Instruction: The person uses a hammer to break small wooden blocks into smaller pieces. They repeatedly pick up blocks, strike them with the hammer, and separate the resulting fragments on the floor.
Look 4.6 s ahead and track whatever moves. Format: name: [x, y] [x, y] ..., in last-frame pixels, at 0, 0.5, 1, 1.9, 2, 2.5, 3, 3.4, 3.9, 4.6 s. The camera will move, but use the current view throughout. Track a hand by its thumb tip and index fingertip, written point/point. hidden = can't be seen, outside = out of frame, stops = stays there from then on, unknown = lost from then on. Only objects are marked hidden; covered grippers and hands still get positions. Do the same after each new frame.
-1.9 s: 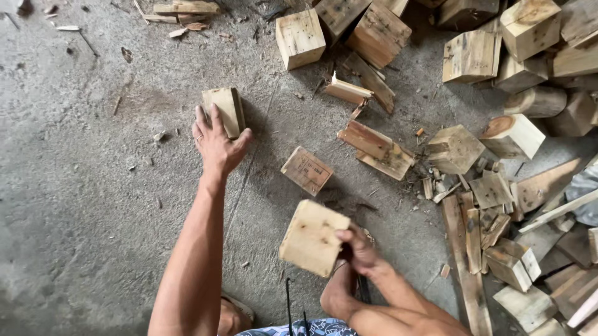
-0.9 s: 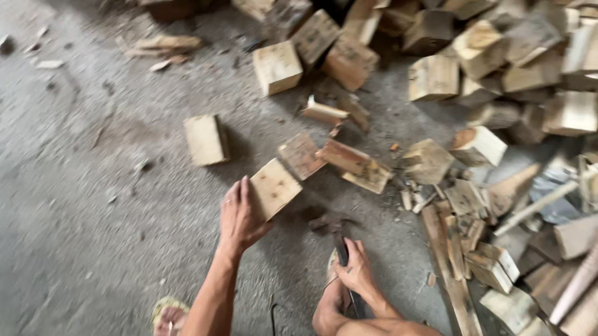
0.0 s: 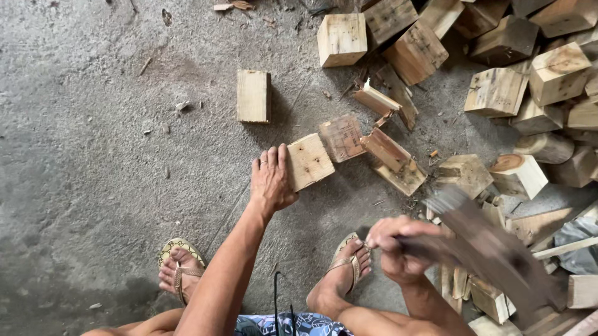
claw hammer with dark handle: [458, 254] [405, 204] [297, 208] [323, 188] [337, 187] [320, 200] [327, 205] [335, 207] [347, 254] [352, 256]
wooden block with EPAL stamp and nail holes: [307, 162] [307, 163] [306, 161] [303, 162] [306, 160] [307, 158] [307, 160] [306, 162] [305, 163] [229, 126]
left hand: [295, 198]/[279, 145] [292, 197]/[279, 145] [293, 197]/[280, 144] [293, 196]/[279, 145] [295, 193]/[279, 142] [297, 192]/[280, 145] [295, 196]/[281, 148] [292, 191]/[280, 146] [290, 196]/[276, 148] [245, 160]/[193, 128]
right hand: [390, 246]/[403, 235] [378, 219]/[387, 214] [333, 227]/[335, 216] [345, 202]/[342, 214] [363, 199]/[352, 211] [339, 214]/[343, 222] [339, 215]/[338, 218] [341, 213]/[346, 221] [353, 257]/[348, 258] [360, 252]/[347, 272]

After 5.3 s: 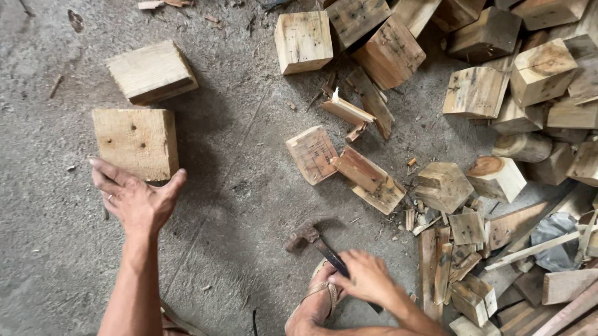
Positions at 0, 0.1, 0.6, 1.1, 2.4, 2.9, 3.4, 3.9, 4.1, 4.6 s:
claw hammer with dark handle: [332, 258] [332, 254] [332, 254] [332, 254] [342, 230] [321, 249] [301, 302] [301, 302] [301, 302] [306, 280]
wooden block with EPAL stamp and nail holes: [136, 144] [133, 144] [134, 144] [133, 138] [133, 138] [133, 138] [131, 137] [187, 145] [160, 149] [160, 149]
small nail-studded wooden block: [381, 192] [381, 192] [359, 185] [277, 190] [149, 191] [139, 200] [130, 210] [188, 201] [188, 194] [189, 196]
split reddish plank fragment: [359, 169] [359, 169] [409, 158] [301, 199] [155, 149] [135, 156] [123, 165] [209, 163] [204, 155] [196, 155]
left hand: [183, 176]/[92, 163] [177, 175]/[88, 167] [182, 177]/[104, 152] [191, 183]/[117, 160] [177, 212]/[115, 195] [166, 222]/[114, 211] [150, 235]/[101, 219] [200, 229]/[158, 208] [207, 222]/[163, 204] [219, 220]/[163, 208]
right hand: [334, 280]/[339, 263] [344, 243]/[351, 218] [393, 176]/[405, 159] [294, 205]/[300, 188] [328, 220]/[334, 204] [314, 241]/[320, 232] [183, 169]/[153, 122] [226, 194]/[238, 149] [232, 194]/[232, 153] [305, 251]/[325, 221]

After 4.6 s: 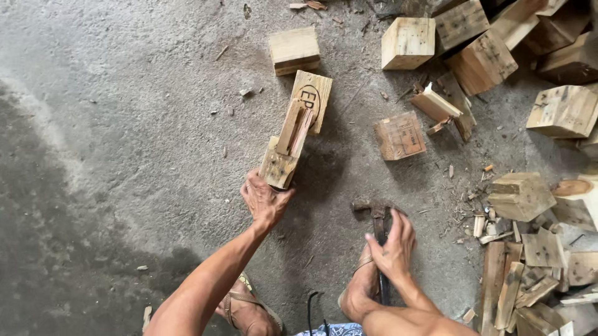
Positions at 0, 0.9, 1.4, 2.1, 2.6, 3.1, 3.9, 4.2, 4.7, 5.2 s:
claw hammer with dark handle: [380, 241] [357, 235] [365, 231] [303, 185] [321, 271] [375, 240] [305, 189] [355, 179] [369, 219] [369, 218]
small nail-studded wooden block: [279, 164] [288, 160] [289, 160] [290, 153] [295, 152] [296, 150] [305, 138] [311, 136] [303, 144] [288, 139]
split reddish plank fragment: [296, 129] [306, 125] [307, 123] [311, 116] [314, 114] [313, 110] [326, 99] [333, 102] [307, 104] [275, 89]
left hand: [296, 191]/[258, 168] [311, 172]/[266, 162] [309, 169]/[267, 161] [310, 163]/[269, 154] [313, 160]/[269, 151] [314, 159]/[270, 147] [320, 160]/[279, 141] [330, 156]/[285, 138] [286, 154]/[292, 144] [259, 151]/[295, 141]
right hand: [368, 236]/[392, 211] [344, 221]/[345, 209] [376, 226]/[375, 213] [331, 192]/[336, 180] [333, 206]/[342, 205] [451, 245]/[462, 229] [326, 181]/[340, 182] [373, 183]/[380, 187] [362, 221]/[369, 217] [361, 222]/[366, 216]

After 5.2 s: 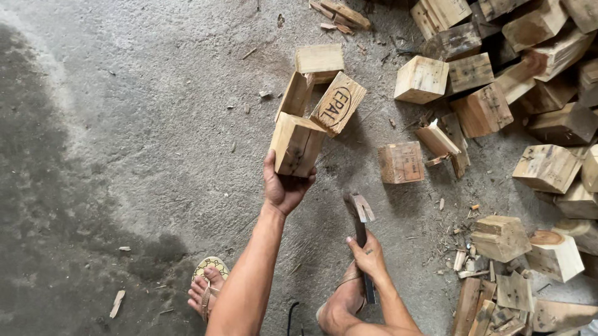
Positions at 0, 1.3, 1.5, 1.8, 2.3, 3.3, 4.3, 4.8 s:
claw hammer with dark handle: [362, 235] [367, 229] [375, 222] [429, 267] [447, 265] [363, 227] [447, 242] [441, 234]
small nail-studded wooden block: [297, 146] [301, 169] [300, 169] [300, 173] [302, 171] [322, 165] [321, 158] [318, 159]
split reddish plank fragment: [294, 96] [281, 138] [281, 139] [278, 143] [279, 142] [302, 197] [319, 190] [320, 189]
left hand: [268, 151]/[302, 148] [321, 188]/[277, 166] [322, 201]/[270, 156] [318, 192]/[273, 149] [321, 187]/[275, 149] [298, 200]/[288, 196] [328, 195]/[321, 197] [331, 195]/[324, 198]
right hand: [348, 239]/[354, 235] [356, 238]/[363, 240] [359, 236]/[362, 235] [354, 244]/[362, 232] [393, 243]/[392, 244] [348, 236]/[354, 231] [416, 255]/[400, 237] [417, 251]/[398, 239]

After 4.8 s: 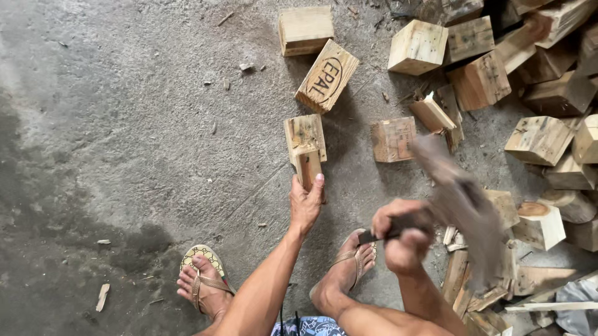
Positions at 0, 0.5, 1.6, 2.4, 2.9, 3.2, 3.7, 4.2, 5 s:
claw hammer with dark handle: [435, 215] [402, 197] [358, 189] [318, 163] [321, 165] [319, 165] [318, 161] [358, 191] [371, 193]
split reddish plank fragment: [308, 169] [307, 169] [306, 165] [278, 154] [276, 155] [283, 150] [190, 91] [180, 90] [180, 90]
left hand: [321, 175]/[313, 178] [320, 173]/[312, 176] [317, 170]/[300, 166] [269, 171]/[261, 160] [284, 171]/[278, 165] [265, 162]/[264, 156] [239, 140]/[209, 104] [287, 136]/[269, 117] [291, 165]/[280, 120]
right hand: [410, 234]/[390, 221] [397, 220]/[377, 207] [361, 187]/[350, 198] [321, 170]/[327, 171] [320, 170]/[326, 173] [323, 170]/[326, 173] [319, 168]/[324, 170] [360, 190]/[349, 200] [378, 202]/[357, 208]

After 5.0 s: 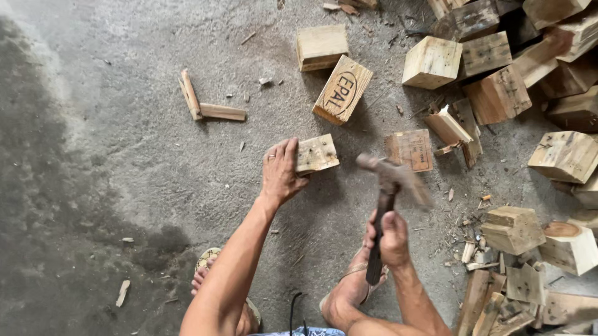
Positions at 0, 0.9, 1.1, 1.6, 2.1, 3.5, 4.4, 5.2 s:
claw hammer with dark handle: [385, 205] [483, 272] [361, 186] [367, 186] [371, 225] [355, 235] [341, 244] [332, 240]
small nail-studded wooden block: [315, 155] [321, 153] [327, 155] [327, 153] [312, 156] [279, 124] stops
split reddish plank fragment: [206, 104] [206, 104] [206, 104] [206, 104] [206, 104] [184, 127] hidden hidden
splintered wood scrap with pale edge: [448, 127] [448, 127] [448, 127] [448, 127] [448, 127] [448, 127] [448, 127] [443, 165]
left hand: [307, 176]/[297, 132] [312, 181]/[302, 144] [315, 179]/[304, 145] [323, 179]/[306, 144] [306, 162]/[288, 146] [195, 127]/[183, 120] unknown
right hand: [391, 215]/[371, 220] [469, 278]/[430, 244] [353, 188]/[347, 202] [361, 187]/[353, 206] [375, 219]/[362, 235] [344, 235]/[350, 237] [355, 245]/[375, 230] [433, 175]/[456, 164]

